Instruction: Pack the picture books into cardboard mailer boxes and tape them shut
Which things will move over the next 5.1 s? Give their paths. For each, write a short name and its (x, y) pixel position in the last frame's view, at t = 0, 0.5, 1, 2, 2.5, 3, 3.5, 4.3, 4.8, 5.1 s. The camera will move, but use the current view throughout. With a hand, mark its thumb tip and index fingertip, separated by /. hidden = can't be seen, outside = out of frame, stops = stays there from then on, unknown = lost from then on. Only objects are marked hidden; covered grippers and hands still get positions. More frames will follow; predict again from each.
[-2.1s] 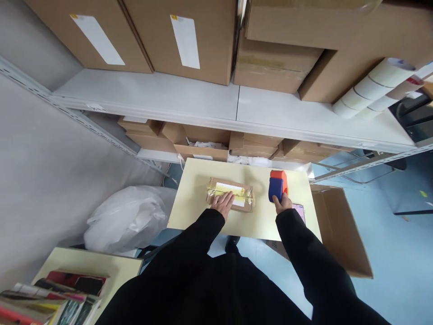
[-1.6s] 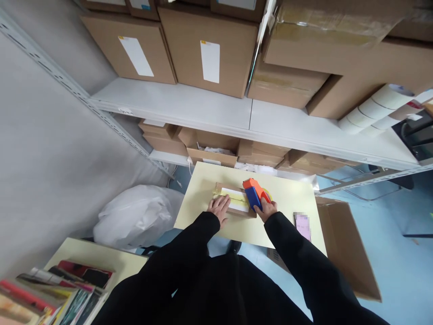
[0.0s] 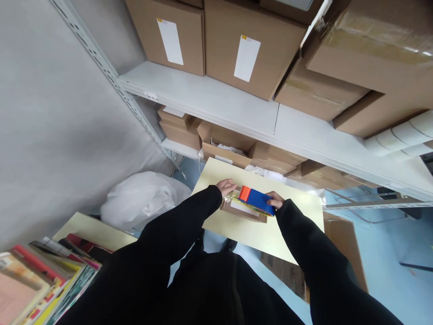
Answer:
small cardboard mailer box: (244, 207) (244, 207) (244, 207) (244, 207) (244, 207) (244, 207) (251, 212) (250, 202) stops
orange and blue tape dispenser: (256, 200) (251, 197) (248, 195) (250, 199) (251, 198) (252, 199) (253, 201) (292, 212) (298, 213) (288, 209)
left hand: (235, 185)/(233, 182) (237, 190)/(236, 189) (231, 187)/(232, 190) (226, 197)/(224, 199) (224, 194)/(226, 195) (238, 218)/(228, 196) (233, 219)/(239, 184) (229, 211)/(239, 185) stops
right hand: (268, 204)/(266, 205) (261, 200)/(261, 202) (258, 200)/(258, 202) (262, 202)/(263, 203) (262, 203)/(262, 204) (262, 203)/(262, 204) (262, 205)/(261, 206) (302, 217)/(302, 218) (299, 215)/(303, 216) (283, 210)/(290, 209)

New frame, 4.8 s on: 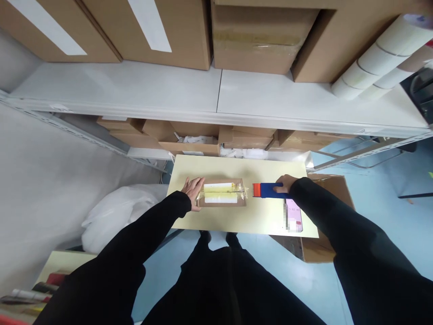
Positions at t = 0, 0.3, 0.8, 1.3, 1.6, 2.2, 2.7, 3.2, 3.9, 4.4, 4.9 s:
small cardboard mailer box: (222, 191) (222, 192) (220, 192) (221, 192) (221, 192) (225, 197) (223, 193) (221, 191) (217, 186) (216, 187) (219, 203)
orange and blue tape dispenser: (270, 190) (259, 190) (262, 184) (268, 191) (267, 192) (267, 195) (267, 195) (267, 195) (267, 192) (266, 190) (251, 210)
left hand: (200, 207)/(204, 178) (200, 208)/(205, 179) (200, 209)/(201, 177) (202, 207)/(193, 180) (201, 211)/(190, 187) (204, 193)/(202, 184) (207, 191)/(206, 186) (201, 204)/(200, 196) (198, 197)/(194, 187) (202, 191)/(196, 177) (235, 189)/(230, 190)
right hand: (274, 191)/(279, 191) (257, 191)/(265, 187) (260, 187)/(268, 188) (261, 197)/(266, 199) (261, 201)/(270, 193) (245, 195)/(245, 190) unknown

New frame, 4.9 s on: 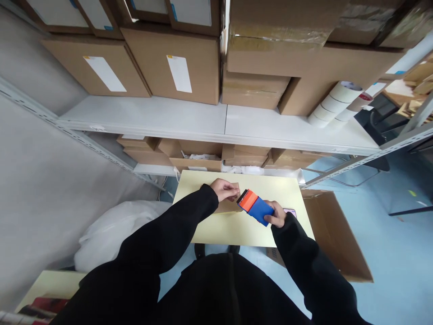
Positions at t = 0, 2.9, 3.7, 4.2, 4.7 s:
orange and blue tape dispenser: (256, 207) hidden (268, 217) (265, 226) (256, 196)
left hand: (242, 191)/(237, 193) (235, 195)/(228, 190) (232, 187)/(223, 187) (234, 192)/(228, 189) (220, 207)/(235, 189)

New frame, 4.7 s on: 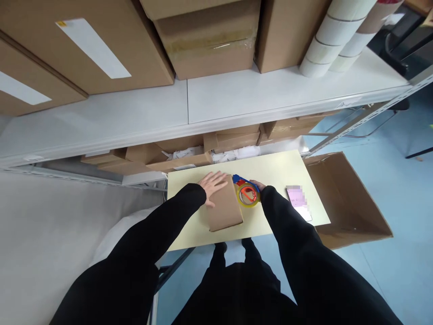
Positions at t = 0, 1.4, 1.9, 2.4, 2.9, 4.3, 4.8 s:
small cardboard mailer box: (224, 203) (216, 200) (214, 198) (215, 193) (213, 198) (209, 196) (210, 194)
orange and blue tape dispenser: (247, 190) hidden (252, 187) (253, 198) (251, 193) (249, 202) (252, 196)
left hand: (212, 208)/(226, 183) (210, 209)/(212, 182) (212, 206)/(212, 183) (217, 200)/(204, 179) (202, 212)/(221, 188) (206, 201)/(219, 189) unknown

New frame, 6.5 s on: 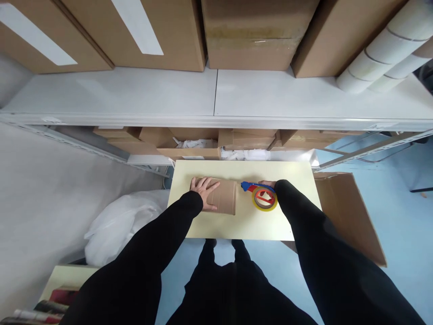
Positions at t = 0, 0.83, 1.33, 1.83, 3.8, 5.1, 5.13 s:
small cardboard mailer box: (216, 195) (215, 194) (214, 192) (215, 192) (220, 199) (285, 208) (299, 214)
orange and blue tape dispenser: (262, 195) (271, 197) (275, 198) (286, 185) (300, 93) stops
left hand: (216, 209)/(219, 183) (218, 206)/(217, 180) (201, 198)/(189, 183) (199, 199)/(191, 189) (198, 187)/(202, 186) (252, 197)/(253, 186) (263, 200)/(265, 188)

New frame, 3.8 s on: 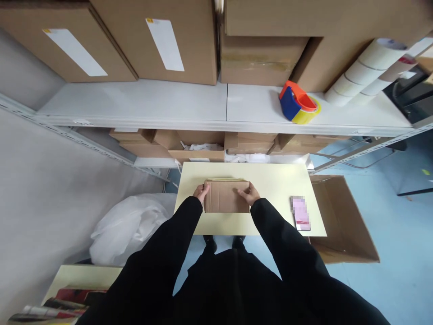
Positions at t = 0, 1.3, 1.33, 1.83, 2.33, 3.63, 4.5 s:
small cardboard mailer box: (227, 196) (288, 199) (300, 204) (401, 251) (375, 236) hidden hidden
left hand: (208, 185)/(210, 185) (259, 191)/(259, 181) (269, 192)/(269, 183) (367, 224)/(370, 221) unknown
right hand: (239, 190)/(244, 182) (310, 238)/(317, 222) (321, 245)/(328, 229) (415, 290)/(421, 283) (386, 263)/(391, 265) (342, 223)/(337, 213) (114, 316)/(108, 310)

